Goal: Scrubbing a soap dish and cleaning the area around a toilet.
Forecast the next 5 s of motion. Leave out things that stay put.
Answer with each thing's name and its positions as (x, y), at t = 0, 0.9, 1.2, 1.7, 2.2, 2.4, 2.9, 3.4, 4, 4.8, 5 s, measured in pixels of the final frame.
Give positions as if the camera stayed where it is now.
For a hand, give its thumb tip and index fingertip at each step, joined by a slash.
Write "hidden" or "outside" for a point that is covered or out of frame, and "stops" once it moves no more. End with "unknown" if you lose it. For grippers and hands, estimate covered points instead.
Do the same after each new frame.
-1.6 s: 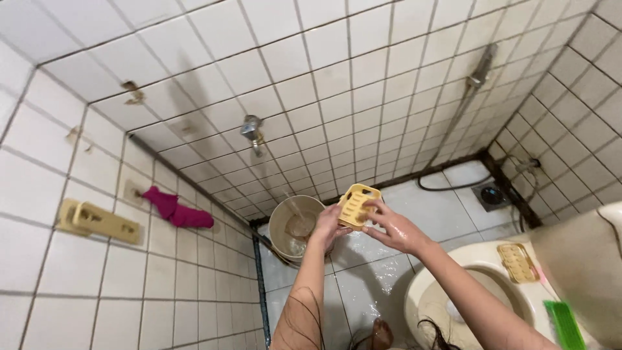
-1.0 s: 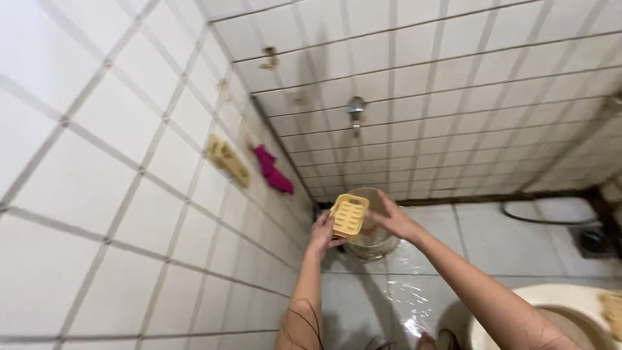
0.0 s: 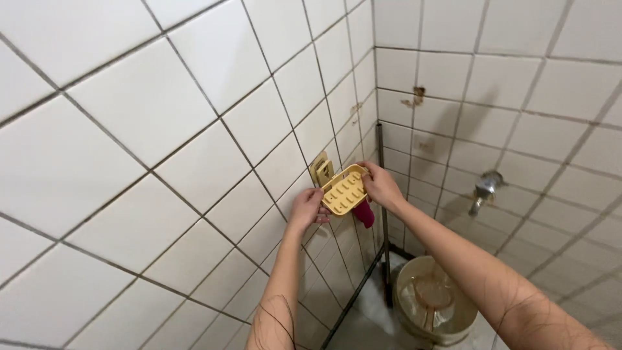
yellow slotted soap dish: (345, 190) (337, 181) (336, 181) (336, 181) (335, 183) (336, 183) (336, 184) (336, 183) (339, 181) (339, 178) (338, 176)
left hand: (322, 189)/(327, 193) (315, 181)/(321, 196) (316, 185)/(318, 195) (314, 181)/(314, 201) (310, 182)/(306, 188) (311, 184)/(309, 188) (314, 189)/(316, 192) (312, 186)/(310, 189) (316, 171)/(317, 172) stops
right hand: (363, 173)/(357, 164) (352, 162)/(346, 154) (351, 163)/(345, 154) (346, 166)/(347, 155) (346, 162)/(341, 158) (345, 164)/(342, 158) (349, 165)/(341, 159) (347, 161)/(343, 157) (350, 158)/(345, 153) (345, 153)/(341, 150) (345, 150)/(340, 146)

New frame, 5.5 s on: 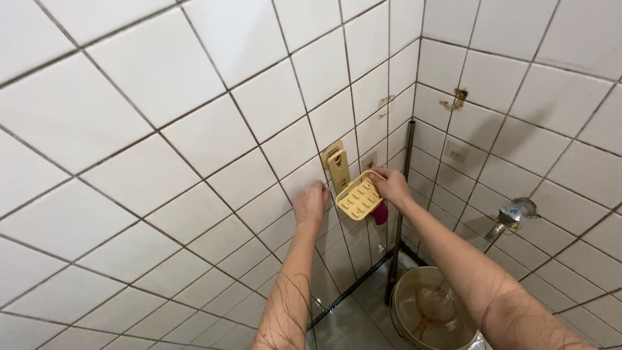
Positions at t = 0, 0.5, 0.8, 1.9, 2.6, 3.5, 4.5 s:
left hand: (328, 188)/(322, 183) (330, 189)/(330, 190) (336, 194)/(331, 195) (337, 199)/(335, 202) (335, 199)/(335, 201) (332, 197)/(329, 202) (409, 245)/(395, 245)
right hand: (370, 175)/(369, 172) (363, 174)/(363, 171) (365, 176)/(364, 174) (366, 176)/(365, 175) (364, 182)/(364, 179) (357, 181)/(359, 176) (422, 239)/(423, 235)

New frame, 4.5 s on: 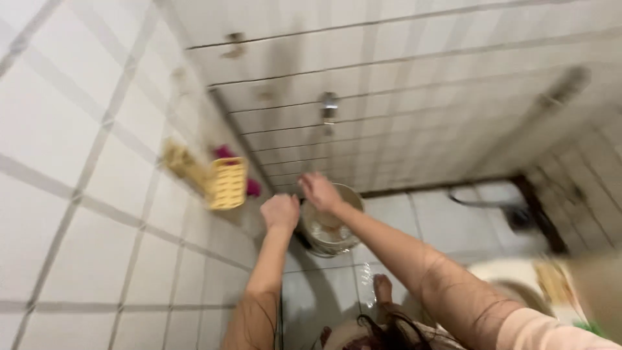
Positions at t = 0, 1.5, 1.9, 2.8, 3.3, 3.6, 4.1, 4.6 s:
yellow slotted soap dish: (554, 282) (554, 282) (554, 282) (557, 260) (602, 250) (601, 246) (595, 267) (616, 276)
green scrub brush: (589, 329) (589, 329) (589, 329) (587, 308) (612, 310) outside outside outside
left hand: (297, 195)/(289, 204) (556, 296)/(563, 281) (566, 289)/(559, 274) (541, 269)/(542, 268) (580, 250)/(578, 248) (581, 235)/(577, 235) (571, 248)/(570, 250) (586, 256)/(588, 258)
right hand: (300, 182)/(300, 179) outside outside (601, 323)/(607, 305) (610, 315)/outside outside outside outside

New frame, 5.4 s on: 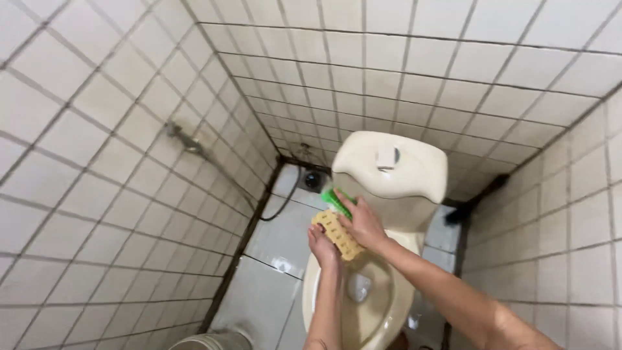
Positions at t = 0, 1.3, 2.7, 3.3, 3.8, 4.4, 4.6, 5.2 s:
yellow slotted soap dish: (336, 235) (261, 278) (296, 271) (282, 279) (292, 284) (297, 294) (294, 295) (292, 279)
green scrub brush: (337, 201) (253, 316) (289, 290) (272, 303) (278, 318) (278, 327) (277, 313) (285, 323)
left hand: (313, 225)/(322, 223) (223, 319)/(250, 294) (268, 293)/(286, 276) (248, 296)/(270, 278) (261, 288)/(283, 282) (281, 302)/(299, 304) (277, 301)/(295, 303) (260, 283)/(282, 281)
right hand: (335, 224)/(327, 193) outside/(230, 334) (284, 321)/(282, 290) (261, 339)/(256, 307) outside/(254, 335) outside/(256, 345) outside/(252, 339) outside

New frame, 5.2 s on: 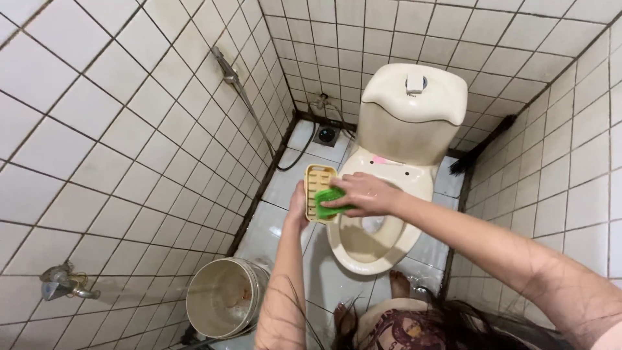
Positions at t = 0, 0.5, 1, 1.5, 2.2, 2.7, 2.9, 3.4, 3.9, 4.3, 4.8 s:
yellow slotted soap dish: (322, 193) (315, 188) (325, 204) (320, 191) (340, 194) (328, 215) (319, 198) (323, 199) (319, 194) (320, 191) (323, 165)
green scrub brush: (331, 202) (322, 180) (327, 200) (340, 176) (362, 193) (342, 215) (326, 204) (327, 192) (318, 195) (329, 186) (375, 145)
left hand: (301, 181)/(320, 182) (295, 178)/(312, 182) (308, 193)/(326, 191) (298, 180)/(323, 178) (307, 173)/(343, 177) (325, 195)/(338, 206) (308, 188)/(323, 190) (303, 194)/(312, 193) (300, 195)/(305, 194) (300, 190)/(306, 188) (303, 165)/(307, 164)
right hand: (347, 220)/(321, 211) (329, 203)/(312, 187) (336, 211)/(318, 199) (342, 189)/(334, 169) (358, 193)/(343, 185) (351, 218)/(335, 209) (329, 217)/(317, 199) (329, 208)/(321, 183) (325, 209)/(322, 185) (327, 208)/(321, 185) (375, 157)/(371, 136)

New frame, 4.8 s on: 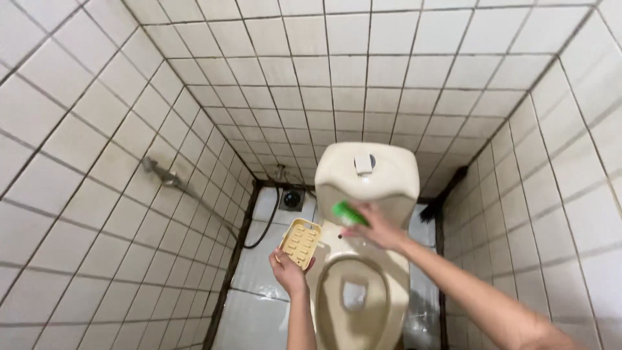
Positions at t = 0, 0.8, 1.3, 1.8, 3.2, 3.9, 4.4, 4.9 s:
yellow slotted soap dish: (300, 243) (336, 186) (333, 198) (327, 202) (324, 220) (325, 217) (321, 218) (318, 224)
green scrub brush: (350, 216) (352, 155) (369, 149) (328, 179) (319, 214) (324, 215) (324, 229) (324, 208)
left hand: (278, 249)/(283, 244) (315, 187)/(320, 186) (315, 199)/(317, 202) (312, 200)/(318, 206) (303, 224)/(309, 221) (310, 226)/(312, 225) (306, 229)/(308, 227) (298, 233)/(304, 228)
right hand: (352, 229)/(344, 205) (362, 174)/(345, 151) (358, 151)/(357, 133) (331, 195)/(323, 170) (328, 226)/(313, 208) (333, 228)/(321, 208) (330, 237)/(316, 220) (329, 226)/(314, 209)

